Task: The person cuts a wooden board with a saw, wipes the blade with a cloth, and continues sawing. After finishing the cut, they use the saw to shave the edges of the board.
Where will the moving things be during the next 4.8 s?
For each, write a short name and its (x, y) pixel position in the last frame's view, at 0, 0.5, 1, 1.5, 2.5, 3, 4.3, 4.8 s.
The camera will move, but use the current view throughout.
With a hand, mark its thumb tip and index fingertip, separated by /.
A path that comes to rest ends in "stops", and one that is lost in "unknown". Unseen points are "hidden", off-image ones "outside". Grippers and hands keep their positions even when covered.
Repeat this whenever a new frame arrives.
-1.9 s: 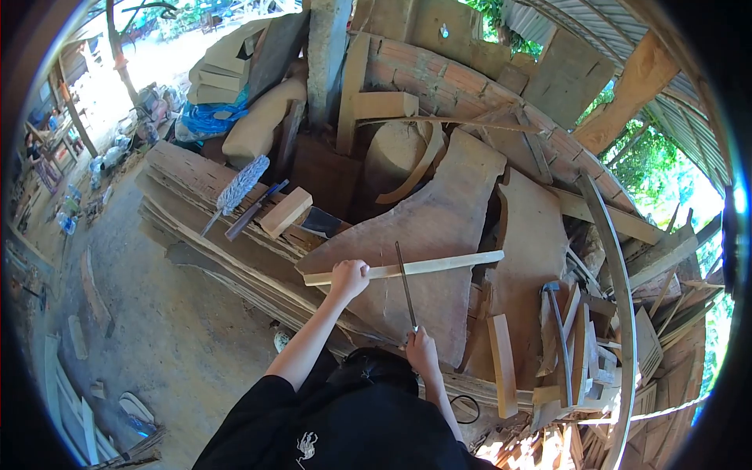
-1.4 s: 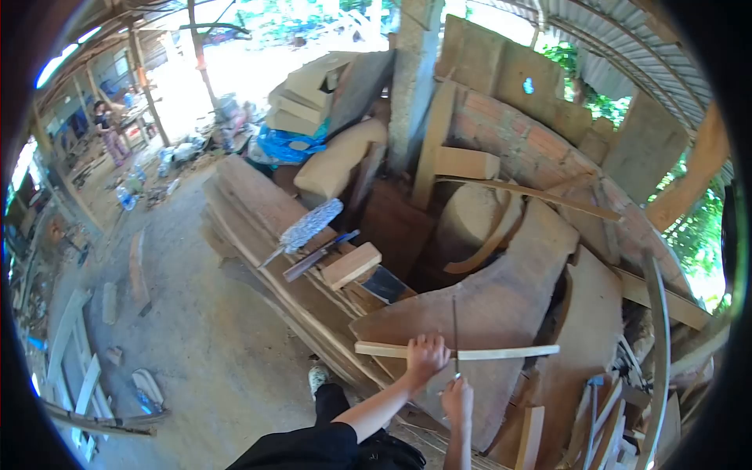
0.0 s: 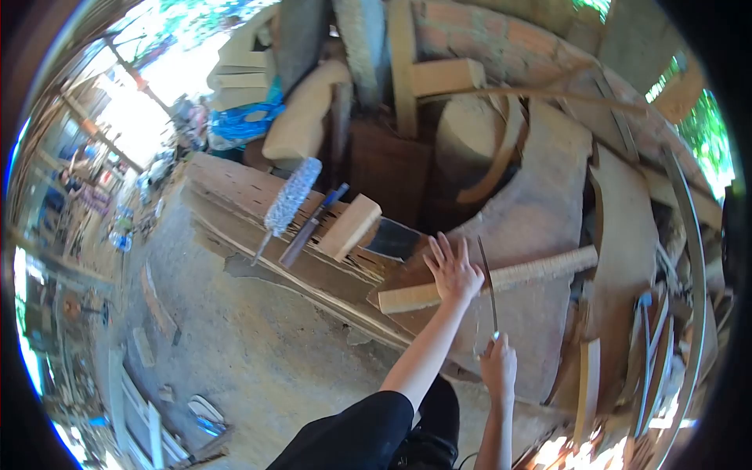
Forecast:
long pale wooden board: (491, 280) (496, 280) (495, 281) (493, 281) (488, 280) (486, 279) (473, 284) (473, 287)
thin saw blade with cloth-wrapped grip: (491, 294) (490, 284) (494, 298) (492, 304) (496, 309) (497, 310) (498, 338) (500, 340)
left hand: (471, 266)/(460, 239) (466, 268)/(457, 238) (465, 265)/(468, 229) (466, 265)/(477, 239) unknown
right hand: (490, 344)/(494, 345) (493, 339)/(499, 340) (496, 354)/(501, 355) (494, 361)/(499, 363) (496, 374)/(501, 371) (504, 376)/(509, 369) (515, 379)/(511, 380) (514, 375)/(511, 374)

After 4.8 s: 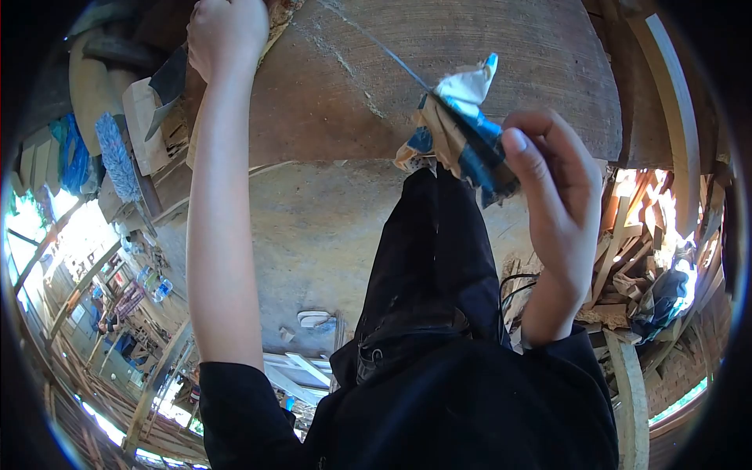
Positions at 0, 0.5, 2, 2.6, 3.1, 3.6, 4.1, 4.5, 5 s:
long pale wooden board: (282, 14) (279, 21) outside outside outside outside outside stops
thin saw blade with cloth-wrapped grip: (394, 56) (389, 58) outside outside outside outside (341, 11) outside outside
right hand: (510, 136)/(503, 133) (474, 161)/(468, 149) (427, 119)/(455, 124) (399, 74)/(430, 83) (399, 93)/(422, 94) (381, 67)/(408, 76) (436, 130)/(457, 131) (372, 73)/(397, 55) (400, 73)/(414, 53)

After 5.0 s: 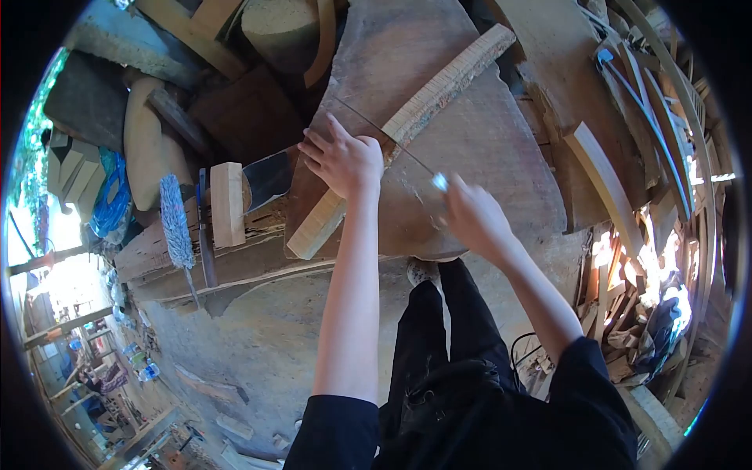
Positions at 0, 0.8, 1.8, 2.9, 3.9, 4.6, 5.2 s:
long pale wooden board: (394, 133) (392, 133) (393, 141) (395, 140) (391, 149) stops
thin saw blade with cloth-wrapped grip: (394, 142) (447, 192) (435, 185) (443, 199) (436, 175) (433, 174) (404, 149)
left hand: (352, 139)/(321, 114) (346, 138)/(328, 121) (355, 139)/(339, 127) (355, 139)/(338, 130) (361, 137)/(326, 130) stops
right hand: (450, 205)/(457, 194) (494, 261)/(498, 258) (474, 242)/(474, 235) (479, 259)/(484, 256) (488, 247)/(491, 236) (479, 251)/(485, 241) (462, 230)/(469, 221)

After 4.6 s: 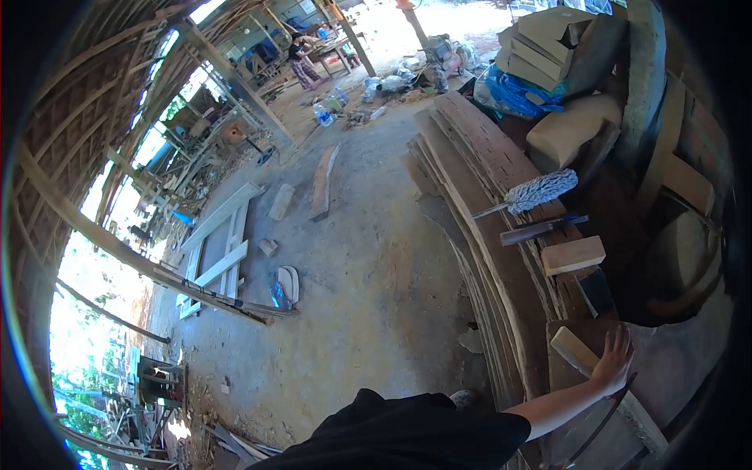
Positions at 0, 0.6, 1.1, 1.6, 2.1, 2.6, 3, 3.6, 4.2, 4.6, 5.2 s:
long pale wooden board: (618, 391) (617, 391) (617, 391) (618, 389) (618, 394) (622, 397) (621, 395) (618, 392) (618, 392) (619, 394) (610, 423)
thin saw blade with cloth-wrapped grip: (604, 423) (618, 400) (614, 407) (606, 418) (600, 424) (597, 425) (605, 423) (545, 460) (550, 465) (553, 467) (555, 469)
left hand: (624, 369)/(630, 342) (625, 368)/(630, 342) (623, 369)/(629, 343) (623, 369)/(631, 342) (623, 370)/(630, 343) (622, 368)/(631, 346) (621, 365)/(629, 348) (622, 365)/(631, 346) (624, 367)/(631, 356) (624, 369)/(634, 358) (602, 419)/(611, 408)
right hand: (554, 465)/(554, 466) (567, 450)/(567, 452) (567, 455)/(566, 457) (564, 454)/(563, 456) (562, 452)/(565, 450) (553, 463)/(546, 469) (565, 464)/(560, 469) outside outside outside outside

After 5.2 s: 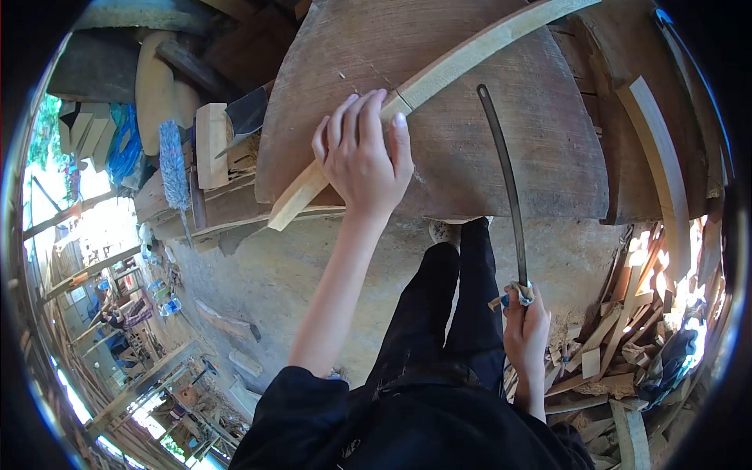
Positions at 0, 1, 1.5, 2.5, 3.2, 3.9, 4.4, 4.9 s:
long pale wooden board: (417, 90) (397, 65) (414, 128) (450, 147) (446, 144) (440, 147) (443, 144) (445, 142)
thin saw blade with cloth-wrapped grip: (512, 188) (528, 187) (499, 179) (479, 183) (486, 247) (471, 213) (493, 250) (464, 191)
left hand: (396, 115)/(383, 92) (376, 94)/(362, 72) (413, 177)/(406, 170) (427, 180)/(411, 148) (395, 149)/(401, 145) (397, 147)/(400, 146) (402, 143)/(393, 145) (390, 134)/(387, 142)
right hand: (515, 293)/(511, 293) (524, 296)/(524, 292) (505, 289)/(507, 285) (500, 286)/(503, 274) (494, 297)/(496, 274) (491, 313)/(495, 291) (497, 300)/(511, 292) (490, 283)/(504, 281)

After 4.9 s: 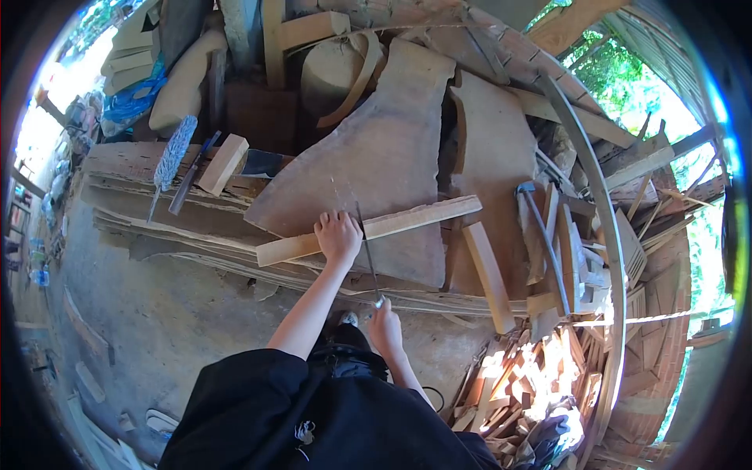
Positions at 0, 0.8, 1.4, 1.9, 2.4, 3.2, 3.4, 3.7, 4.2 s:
thin saw blade with cloth-wrapped grip: (369, 256) (356, 214) (359, 220) (363, 234) (369, 248) (362, 228) (379, 269) (360, 226) (357, 215)
left hand: (349, 217)/(344, 220) (343, 217)/(334, 201) stops
right hand: (373, 307)/(380, 309) (371, 265)/(377, 265) (374, 266)/(380, 268) (373, 283)/(379, 279) (380, 300)/(386, 294) (376, 278)/(382, 277) (399, 321)/(405, 322) (374, 271)/(379, 274) (369, 262)/(377, 265)

